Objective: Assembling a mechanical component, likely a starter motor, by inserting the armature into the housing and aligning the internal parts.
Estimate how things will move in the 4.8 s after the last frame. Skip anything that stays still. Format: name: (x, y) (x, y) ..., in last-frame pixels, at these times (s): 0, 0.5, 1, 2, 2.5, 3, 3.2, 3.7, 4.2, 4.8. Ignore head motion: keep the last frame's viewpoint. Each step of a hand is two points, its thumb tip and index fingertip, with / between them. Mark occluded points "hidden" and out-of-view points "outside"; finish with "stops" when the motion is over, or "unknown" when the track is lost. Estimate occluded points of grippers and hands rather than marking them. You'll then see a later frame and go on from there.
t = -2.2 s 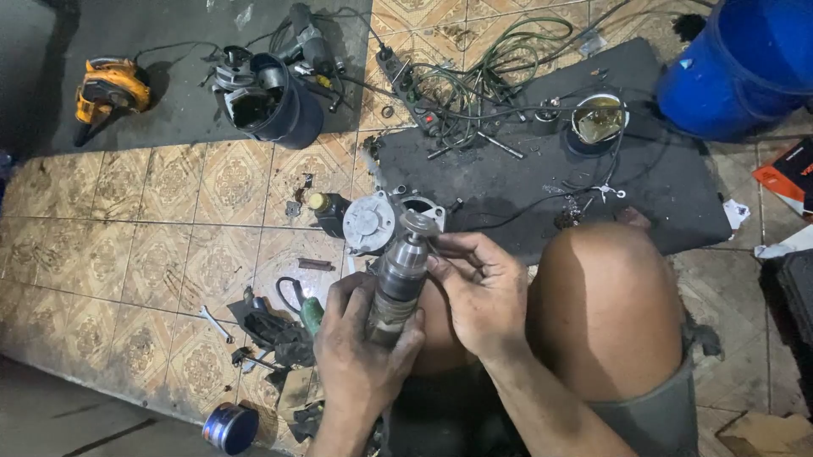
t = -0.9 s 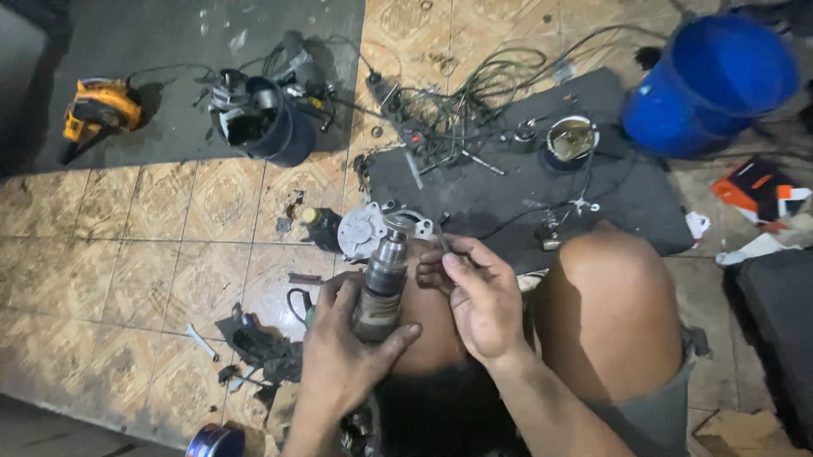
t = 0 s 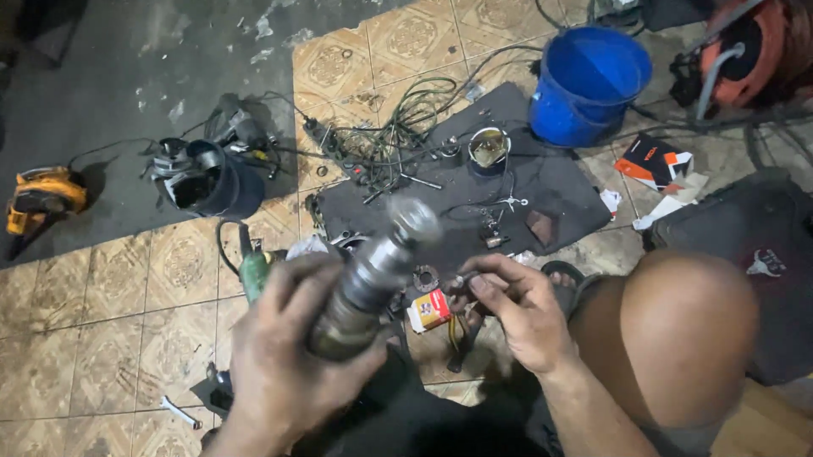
green electric drill with wire brush: (356, 302) (365, 339) (324, 348) (330, 344) (327, 346) (326, 347) (327, 347) (327, 347) (284, 335) (207, 364)
long steel through bolt: (460, 282) (459, 265) (412, 273) (397, 289) (399, 289) (398, 290) (398, 290) (399, 290) (409, 275) hidden
left hand: (384, 337)/(341, 268) (365, 369)/(346, 308) (337, 367)/(312, 324) (341, 361)/(312, 322) (341, 361)/(312, 323) (340, 361)/(311, 323) (341, 363)/(312, 323) (340, 362)/(312, 322) (305, 343)/(269, 308) (153, 334)/(186, 295)
right hand: (477, 284)/(463, 271) (471, 278)/(469, 263) (418, 281)/(417, 272) (397, 298)/(386, 293) (399, 297)/(390, 292) (401, 298)/(391, 292) (404, 298)/(391, 291) (404, 298)/(391, 293) (418, 284)/(408, 270) (304, 396)/(285, 328)

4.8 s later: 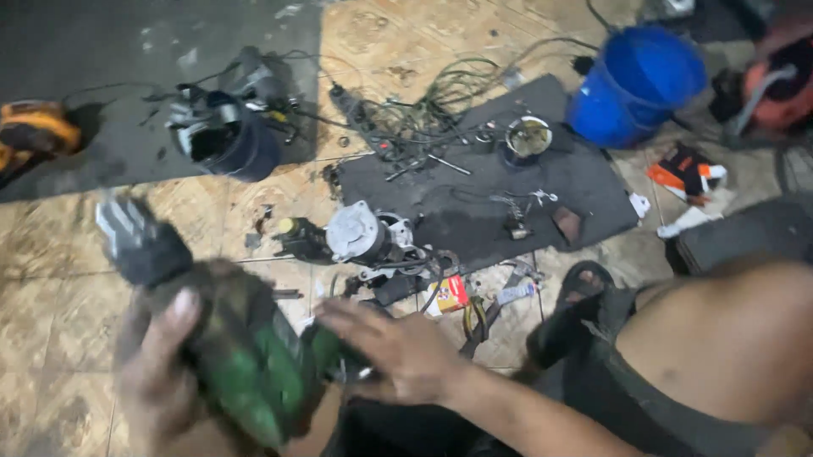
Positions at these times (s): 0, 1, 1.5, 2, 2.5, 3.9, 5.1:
green electric drill with wire brush: (229, 343) (302, 316) (512, 282) (475, 307) (478, 307) (491, 306) (491, 306)
long steel through bolt: hidden hidden (732, 122) (705, 160) (639, 175) (313, 180) (338, 203)
left hand: (186, 310)/(216, 265) (268, 264)/(301, 247) (542, 286)/(512, 260) (513, 294)/(509, 285) (520, 297)/(514, 284) (330, 184)/(327, 175) (346, 203)/(342, 189)
right hand: (338, 387)/(322, 312) (394, 395)/(383, 303) (669, 147)/(700, 89) (723, 158)/(696, 149) (661, 169)/(647, 144) (480, 242)/(465, 212) (463, 324)/(466, 312)

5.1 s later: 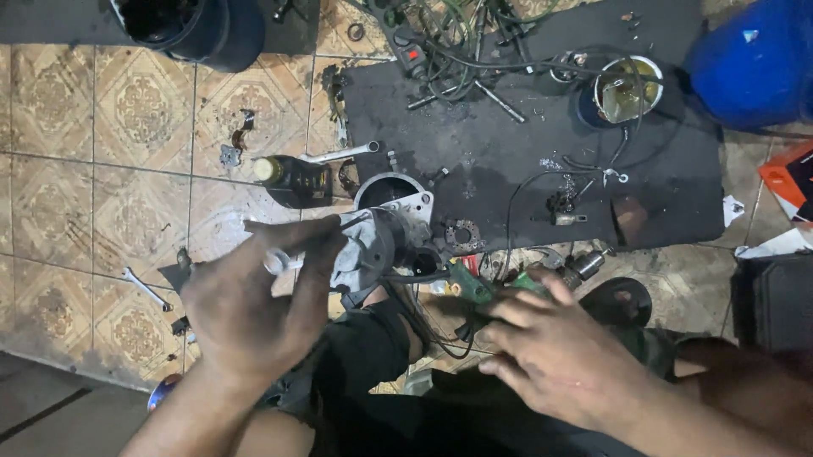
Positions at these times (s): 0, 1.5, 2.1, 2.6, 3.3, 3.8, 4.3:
long steel through bolt: (311, 244) (349, 214) (352, 214) (360, 214) (368, 207) stops
left hand: (324, 239)/(317, 220) (344, 229)/(349, 212) (352, 233)/(345, 219) (347, 233)/(338, 228) (337, 238)/(344, 223) (320, 244)/(349, 230) (336, 239)/(343, 217)
right hand: (487, 373)/(490, 346) (503, 375)/(485, 321) (501, 381)/(487, 329) (502, 378)/(485, 324) (503, 379)/(483, 320) stops

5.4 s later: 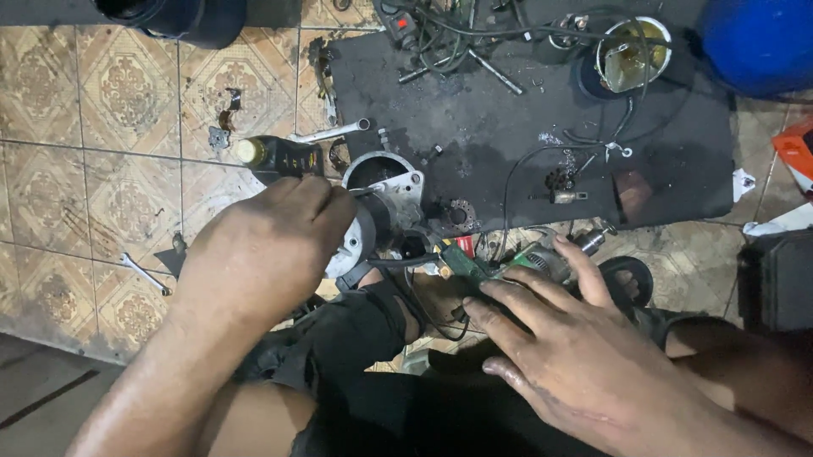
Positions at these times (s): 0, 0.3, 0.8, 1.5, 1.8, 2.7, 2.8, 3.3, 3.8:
long steel through bolt: (361, 193) hidden hidden hidden hidden (341, 227) stops
Y-shaped socket wrench: (467, 51) (467, 51) (467, 51) (467, 51) (467, 51) (529, 60) (514, 93) hidden hidden
left hand: (324, 224)/(330, 210) (340, 197)/(310, 188) (358, 208)/(314, 182) (314, 195)/(317, 188) (227, 255)/(203, 225) (9, 298)/outside outside outside outside
right hand: (497, 367)/(475, 310) (497, 368)/(475, 306) (505, 340)/(500, 282) (528, 284)/(526, 261) (520, 141)/(549, 133) (605, 84)/(642, 59) (624, 95)/(641, 78) outside outside

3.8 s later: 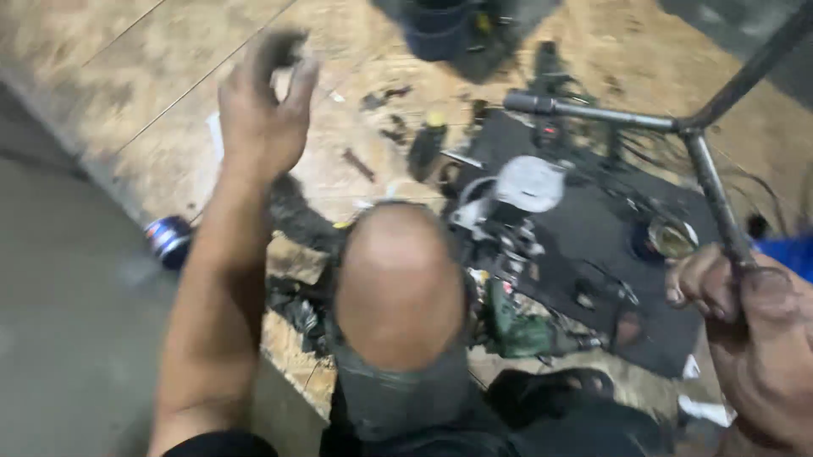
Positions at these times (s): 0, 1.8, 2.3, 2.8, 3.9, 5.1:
Y-shaped socket wrench: (687, 126) (394, 228) (400, 217) (407, 211) (406, 208) (462, 75)
left hand: (319, 84)/(304, 61) (380, 204)/(375, 199) (416, 193)/(412, 201) (417, 188)/(414, 179) (415, 199)/(403, 194) (462, 68)/(452, 69)
right hand: (754, 271)/(729, 324) (426, 260)/(419, 267) (423, 264)/(418, 254) (423, 265)/(426, 258) (412, 241)/(409, 257) (448, 203)/(448, 195)

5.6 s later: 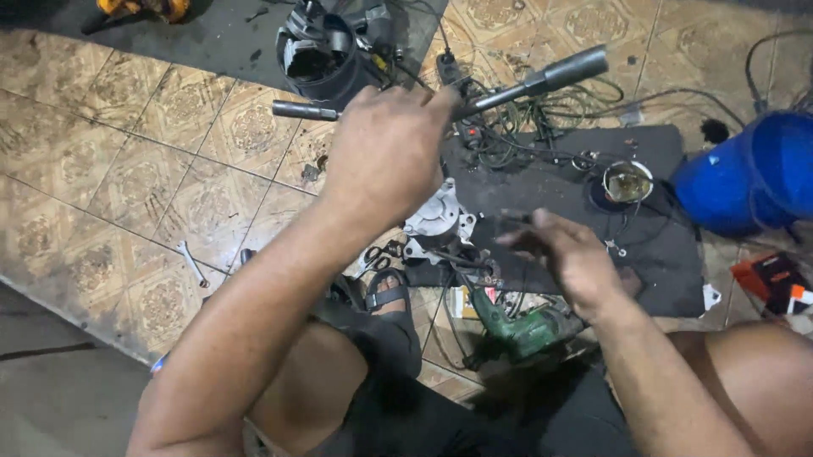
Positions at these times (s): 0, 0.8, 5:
Y-shaped socket wrench: (432, 114) (446, 114) (486, 122)
left hand: (425, 131)/(434, 107) (454, 153)/(474, 127) (466, 118)/(485, 115)
right hand: (538, 219)/(508, 221) (452, 174)/(448, 161) outside

